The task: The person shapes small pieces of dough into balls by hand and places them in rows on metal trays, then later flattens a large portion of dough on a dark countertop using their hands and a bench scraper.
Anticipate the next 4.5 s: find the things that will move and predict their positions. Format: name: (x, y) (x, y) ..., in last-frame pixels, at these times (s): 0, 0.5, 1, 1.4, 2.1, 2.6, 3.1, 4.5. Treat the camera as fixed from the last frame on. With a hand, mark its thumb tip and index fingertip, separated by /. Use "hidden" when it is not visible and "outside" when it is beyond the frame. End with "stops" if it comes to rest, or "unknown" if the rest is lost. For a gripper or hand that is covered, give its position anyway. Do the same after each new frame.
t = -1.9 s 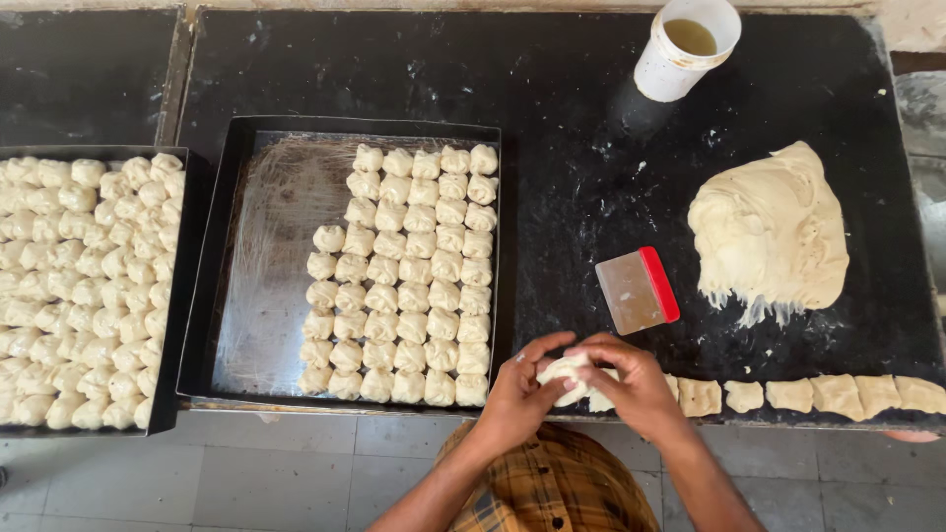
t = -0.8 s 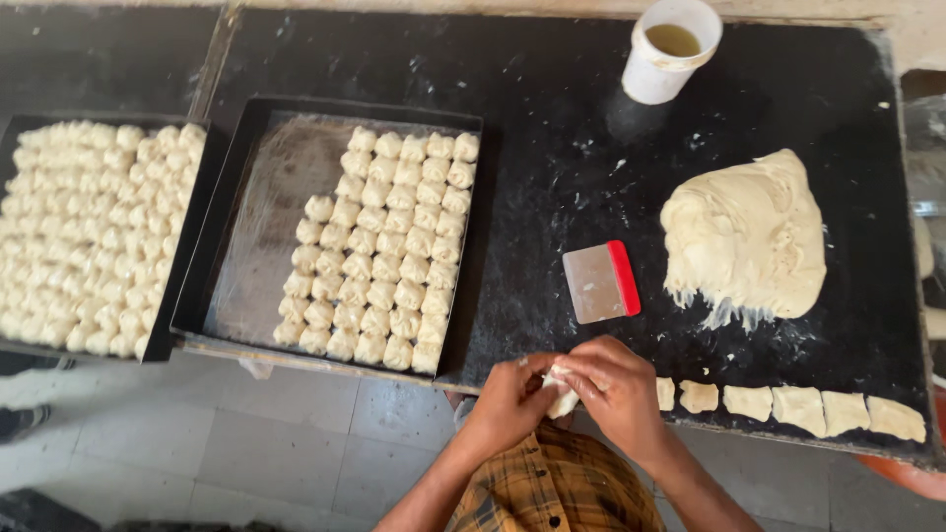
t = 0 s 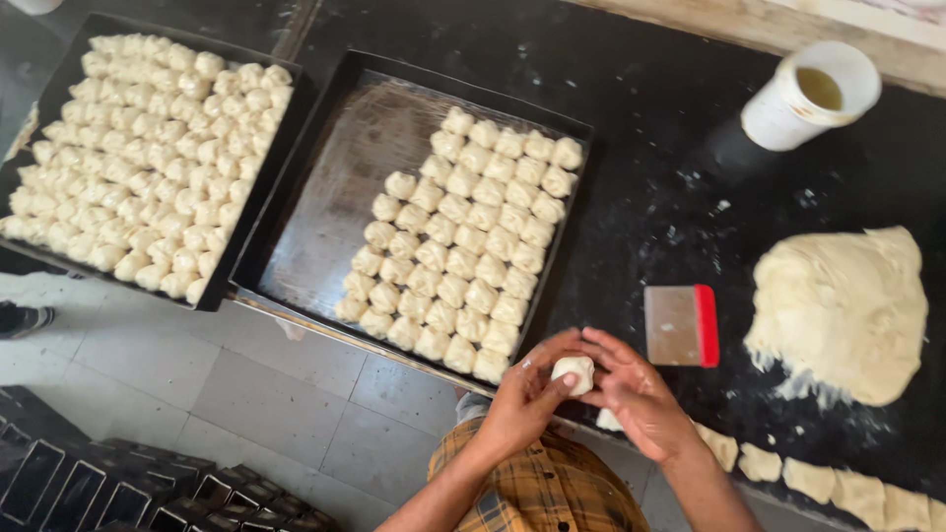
small dough piece: (572, 374) (473, 197) (403, 154) stops
small dough piece: (609, 420) (609, 420) (609, 420) (609, 420) (624, 416) (652, 402) (616, 367) (611, 386)
left hand: (574, 376)/(575, 332) (406, 339)/(425, 308) (381, 349)/(403, 332) (443, 343)/(468, 336) (606, 421)/(609, 410) (619, 406)/(614, 387) (595, 377)/(605, 357) (601, 400)/(605, 361)
right hand: (600, 382)/(586, 333) (486, 205)/(477, 183) (470, 155)/(473, 128) (576, 408)/(581, 389) (705, 403)/(704, 387) (737, 345)/(739, 335) (682, 407)/(687, 364) (617, 384)/(622, 363)

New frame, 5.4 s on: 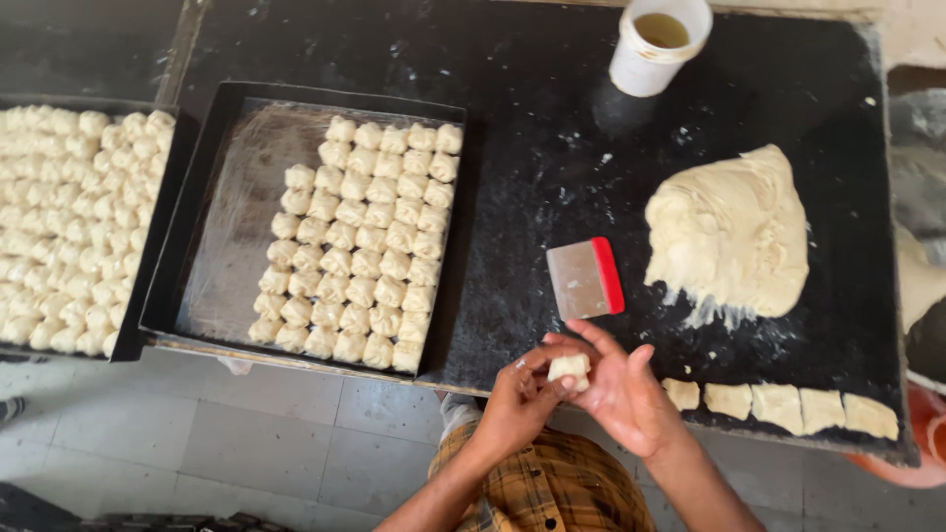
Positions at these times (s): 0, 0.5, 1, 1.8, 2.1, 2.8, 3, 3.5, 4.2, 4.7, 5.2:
small dough piece: (569, 369) (484, 216) (360, 167) (334, 150) stops
small dough piece: (585, 401) (585, 401) (589, 401) (596, 401) (600, 402) (571, 361) (569, 357) (545, 332) (486, 329) (544, 313) (555, 318)
left hand: (573, 377)/(579, 352) (424, 323)/(444, 299) (351, 351)/(369, 337) (522, 366)/(538, 365) (594, 416)/(599, 396) (582, 365)/(576, 354) (575, 361)/(574, 352) (540, 346)/(552, 326) (483, 327)/(502, 319) (546, 318)/(550, 296) (537, 313)/(558, 305)
right hand: (628, 352)/(568, 325) (488, 228)/(476, 204) (362, 176)/(352, 152) (603, 413)/(615, 399) (611, 416)/(622, 399) (725, 277)/(723, 274) (729, 302)/(727, 296) (574, 354)/(577, 325) (484, 364)/(484, 337) (565, 320)/(558, 299) (561, 356)/(549, 317)

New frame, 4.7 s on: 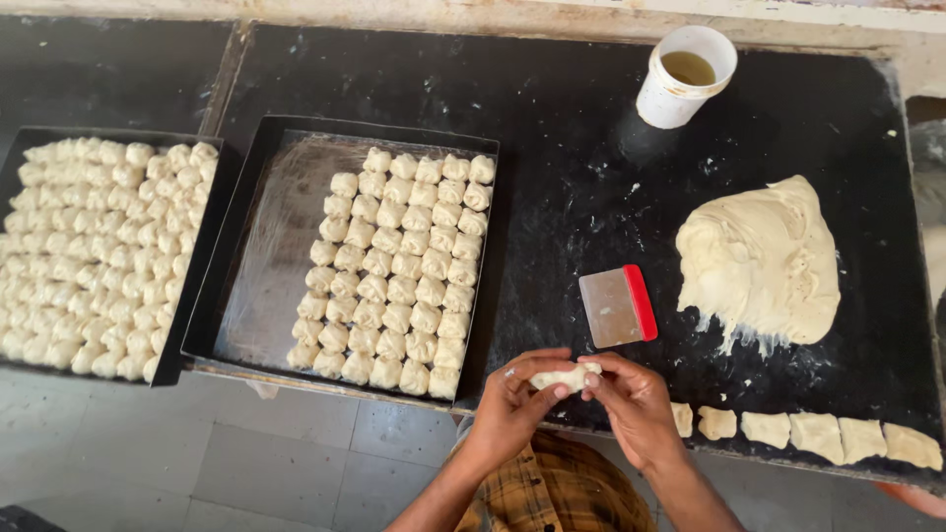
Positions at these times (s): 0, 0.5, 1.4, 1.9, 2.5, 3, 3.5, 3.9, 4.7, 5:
small dough piece: (565, 378) (578, 384) (516, 258) (415, 157) (375, 148) (340, 141) stops
small dough piece: (680, 418) (680, 418) (680, 418) (680, 418) (680, 418) (648, 424) (589, 395) (556, 371) (524, 359) (493, 353)
left hand: (568, 386)/(573, 364) (555, 373)/(576, 364) (477, 345)/(480, 317) (442, 363)/(450, 342) (531, 364)/(549, 360) (626, 416)/(624, 398) (589, 392)/(594, 383) (554, 377)/(560, 360) (526, 369)/(543, 328) (515, 363)/(532, 344)
right hand: (583, 381)/(576, 358) (579, 422)/(570, 384) (532, 270)/(520, 246) (427, 163)/(427, 141) (713, 394)/(716, 382) (648, 434)/(657, 409) (669, 296)/(676, 280) (660, 311)/(660, 297) (544, 382)/(559, 355) (504, 378)/(505, 360)

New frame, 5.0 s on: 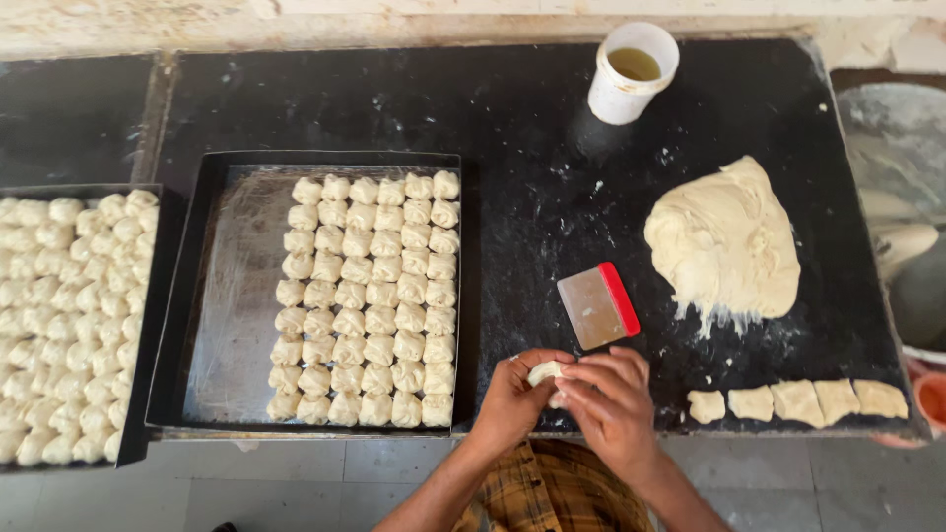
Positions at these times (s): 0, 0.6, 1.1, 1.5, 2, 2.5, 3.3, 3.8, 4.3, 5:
small dough piece: (548, 375) (573, 363) (551, 362) (528, 378) (486, 347) (376, 385) (263, 388) stops
small dough piece: (707, 406) (707, 406) (707, 406) (707, 406) (707, 406) (707, 406) (707, 406) (719, 365) (679, 354) (557, 353)
left hand: (563, 378)/(575, 355) (584, 366)/(589, 347) (547, 363)/(545, 338) (526, 392)/(528, 359) (458, 384)/(450, 352) (318, 475)/(294, 466) (341, 377)/(308, 359) (686, 364)/(677, 343) (657, 357)/(659, 348) (559, 366)/(556, 350)
right hand: (559, 397)/(558, 379) (596, 359)/(578, 337) (565, 403)/(548, 364) (523, 388)/(499, 330) (498, 344)/(478, 327) (372, 391)/(359, 379) (723, 324)/(725, 305) (707, 384)/(716, 374) (743, 313)/(745, 300) (672, 287)/(671, 279)

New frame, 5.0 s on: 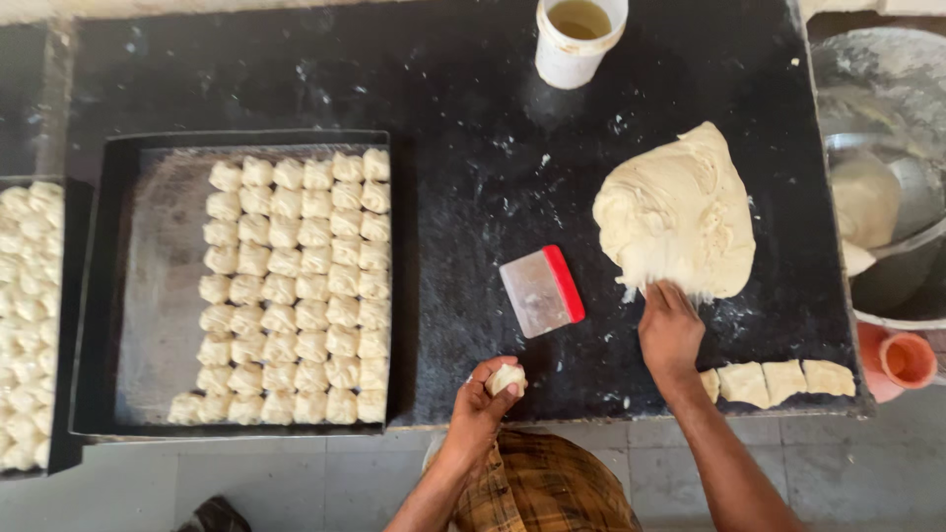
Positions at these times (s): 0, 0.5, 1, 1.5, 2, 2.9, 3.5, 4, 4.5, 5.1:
small dough piece: (507, 380) (471, 378) (458, 393) (473, 391) (502, 376) (572, 353) (418, 429) (370, 423) (363, 441) (288, 340)
left hand: (517, 386)/(517, 366) (479, 365)/(472, 330) (487, 395)/(478, 335) (495, 385)/(514, 366) (504, 386)/(492, 342) (556, 354)/(552, 331) (456, 406)/(463, 368) (414, 391)/(433, 371) (421, 416)/(428, 392) (291, 422)/(308, 396)
right hand: (650, 296)/(650, 287) (542, 383)/(538, 341) (497, 374)/(490, 356) (499, 385)/(495, 356) (524, 366)/(515, 352) (654, 305)/(649, 300) (484, 407)/(477, 388) (429, 431)/(407, 409) (417, 389)/(396, 364) (351, 321)/(333, 310)

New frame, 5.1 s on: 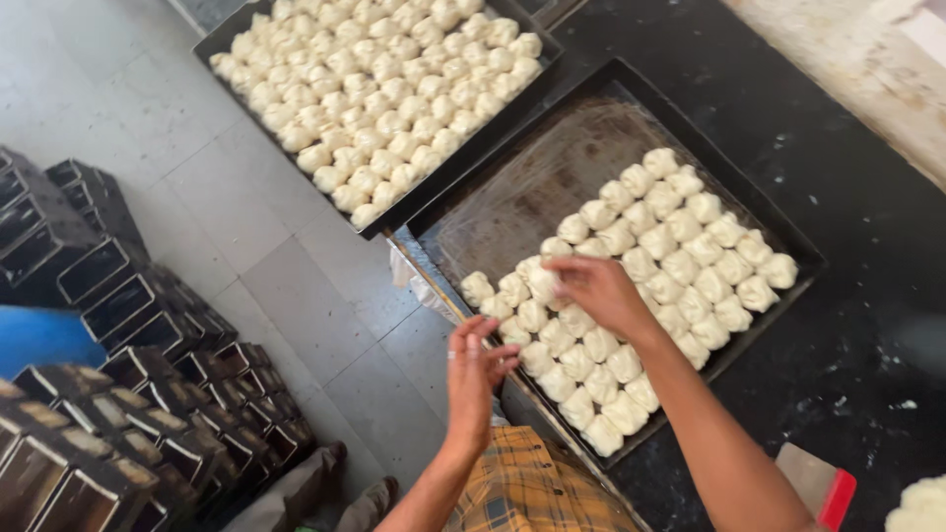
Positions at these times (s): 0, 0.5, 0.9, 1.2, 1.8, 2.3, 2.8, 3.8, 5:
small dough piece: (544, 281) (480, 272) stops
small dough piece: outside outside outside outside outside outside (722, 507) (621, 444) (739, 512)
left hand: (472, 334)/(483, 320) (470, 350)/(477, 344) (546, 354)/(556, 355) (662, 454)/(672, 459) outside (735, 529)/(734, 521) (708, 491)/(710, 480) (602, 448)/(630, 409) (711, 509)/(722, 492)
right hand: (555, 290)/(546, 269) (521, 265)/(537, 228) (825, 510)/(835, 493) outside outside outside (884, 531)/(884, 530) (629, 440)/(623, 426) (850, 484)/(855, 476)

